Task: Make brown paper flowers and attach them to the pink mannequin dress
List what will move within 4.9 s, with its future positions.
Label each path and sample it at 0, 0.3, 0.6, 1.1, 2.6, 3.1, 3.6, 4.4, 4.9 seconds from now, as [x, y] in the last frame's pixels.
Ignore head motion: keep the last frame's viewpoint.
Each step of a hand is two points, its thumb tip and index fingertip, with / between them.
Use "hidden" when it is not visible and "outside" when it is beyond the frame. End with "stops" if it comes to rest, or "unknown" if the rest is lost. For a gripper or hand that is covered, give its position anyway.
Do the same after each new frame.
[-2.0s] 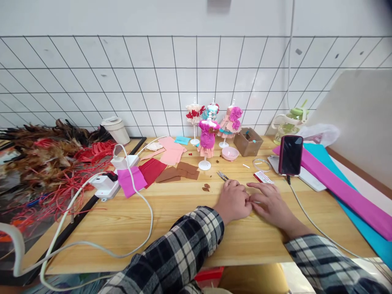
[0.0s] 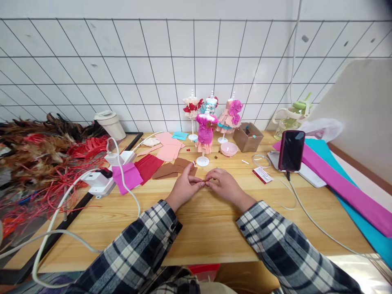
short white tape strip: [195, 163] [196, 165] [196, 165] [198, 165] [199, 163] [197, 162] [193, 161] [203, 171] hidden
left hand: [206, 183]/[194, 163] [203, 181]/[195, 164] [204, 181]/[196, 165] [206, 183]/[198, 166] [203, 184]/[199, 162] [204, 183]/[197, 161] [203, 181]/[192, 160] [197, 177]/[202, 171] [206, 184]/[207, 183]
right hand: [207, 183]/[206, 183] [209, 178]/[209, 180] [209, 181]/[206, 179] [208, 184]/[206, 183] [208, 181]/[208, 181] [206, 181]/[208, 183] [206, 182]/[207, 183] [209, 180]/[205, 172] [215, 172]/[215, 173]

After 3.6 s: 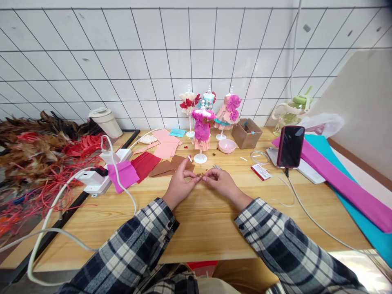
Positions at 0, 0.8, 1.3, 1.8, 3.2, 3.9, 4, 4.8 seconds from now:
short white tape strip: [189, 158] [199, 168] hidden hidden hidden [197, 175] [198, 176] [202, 178]
left hand: [200, 179]/[189, 157] [193, 174]/[199, 169] [202, 181]/[204, 181] [202, 181]/[205, 181] [196, 179]/[198, 183] [199, 179]/[201, 182] [199, 179]/[202, 182] [198, 183]/[201, 185]
right hand: [203, 179]/[204, 180] [205, 177]/[202, 169] [211, 169]/[212, 170] [204, 176]/[203, 178] [202, 180]/[196, 178] [203, 179]/[198, 178] [203, 179]/[198, 178] [204, 176]/[204, 177]

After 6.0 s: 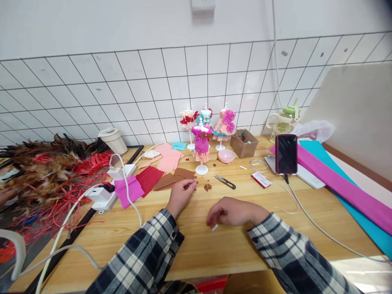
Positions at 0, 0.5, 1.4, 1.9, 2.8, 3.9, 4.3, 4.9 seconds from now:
left hand: [197, 183]/[198, 183] [201, 187]/[204, 187] [202, 188]/[205, 189] [208, 201]/[212, 191] [209, 202]/[212, 191] [205, 196]/[206, 184] [202, 192]/[205, 188] [204, 189]/[202, 184]
right hand: [221, 222]/[209, 227] [210, 181]/[207, 177] [205, 187]/[203, 186] [210, 185]/[208, 186] [209, 187]/[208, 188] [211, 184]/[211, 186] [210, 186]/[209, 187] [207, 187]/[207, 188]

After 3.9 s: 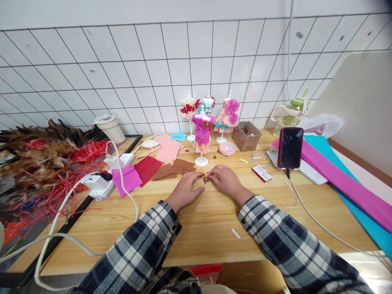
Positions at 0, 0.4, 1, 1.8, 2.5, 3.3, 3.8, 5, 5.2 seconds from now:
black thread snips: [231, 176] [231, 176] [231, 176] [231, 176] [231, 176] [222, 176] [208, 181] [207, 180] [210, 174]
left hand: [203, 188]/[204, 176] [200, 184]/[203, 180] [203, 181]/[201, 176] [203, 181]/[201, 183] [204, 180]/[201, 179] [203, 182]/[200, 182] [203, 183]/[202, 182] stops
right hand: [210, 177]/[209, 178] [209, 179]/[208, 179] [205, 179]/[205, 180] [205, 178]/[205, 179] [203, 177]/[204, 178] [223, 176]/[223, 175] [209, 178]/[211, 179] [206, 180]/[211, 180] [211, 173]/[215, 174]

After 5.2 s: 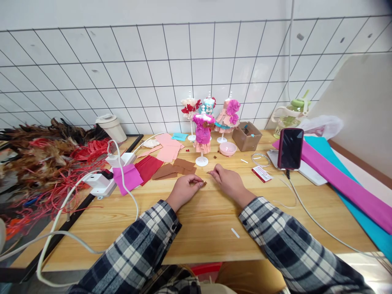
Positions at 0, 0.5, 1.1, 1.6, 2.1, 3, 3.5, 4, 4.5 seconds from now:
black thread snips: [210, 173] [225, 173] stops
small brown paper flower: [205, 182] [204, 178] [213, 164] [212, 130] [213, 132] [213, 134] [212, 134] stops
left hand: [204, 184]/[203, 183] [203, 181]/[201, 176] [202, 161]/[197, 153] [205, 158]/[205, 161] stops
right hand: [211, 173]/[215, 174] [205, 178]/[206, 175] [216, 164]/[217, 165] [217, 132]/[218, 130] [217, 132]/[225, 128] [216, 135]/[222, 130] [222, 136]/[216, 134] [221, 136]/[215, 132] [218, 144]/[211, 140]

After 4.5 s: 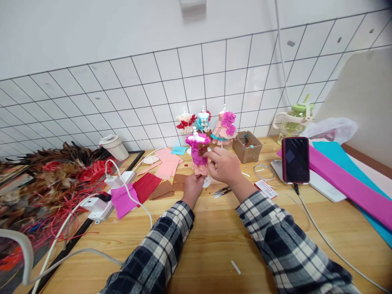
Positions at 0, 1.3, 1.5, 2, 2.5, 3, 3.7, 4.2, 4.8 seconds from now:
cut brown paper sheet: [179, 182] [180, 190] [180, 193] [180, 196] [181, 193] [180, 191] [174, 192] [183, 199] [187, 197]
left hand: [204, 175]/[205, 177] [177, 194]/[178, 188] [178, 194]/[179, 190] [181, 194]/[184, 193] [177, 194]/[184, 190] [184, 199]/[186, 193] [167, 184]/[172, 182] [182, 190]/[187, 191] [174, 183]/[177, 183]
right hand: [212, 162]/[205, 157] [231, 265]/[230, 270] [229, 220]/[227, 222] [245, 161]/[244, 159] [239, 170]/[239, 169] [223, 187]/[220, 187] [225, 183]/[224, 183] [192, 209]/[191, 186] [207, 196]/[203, 196]

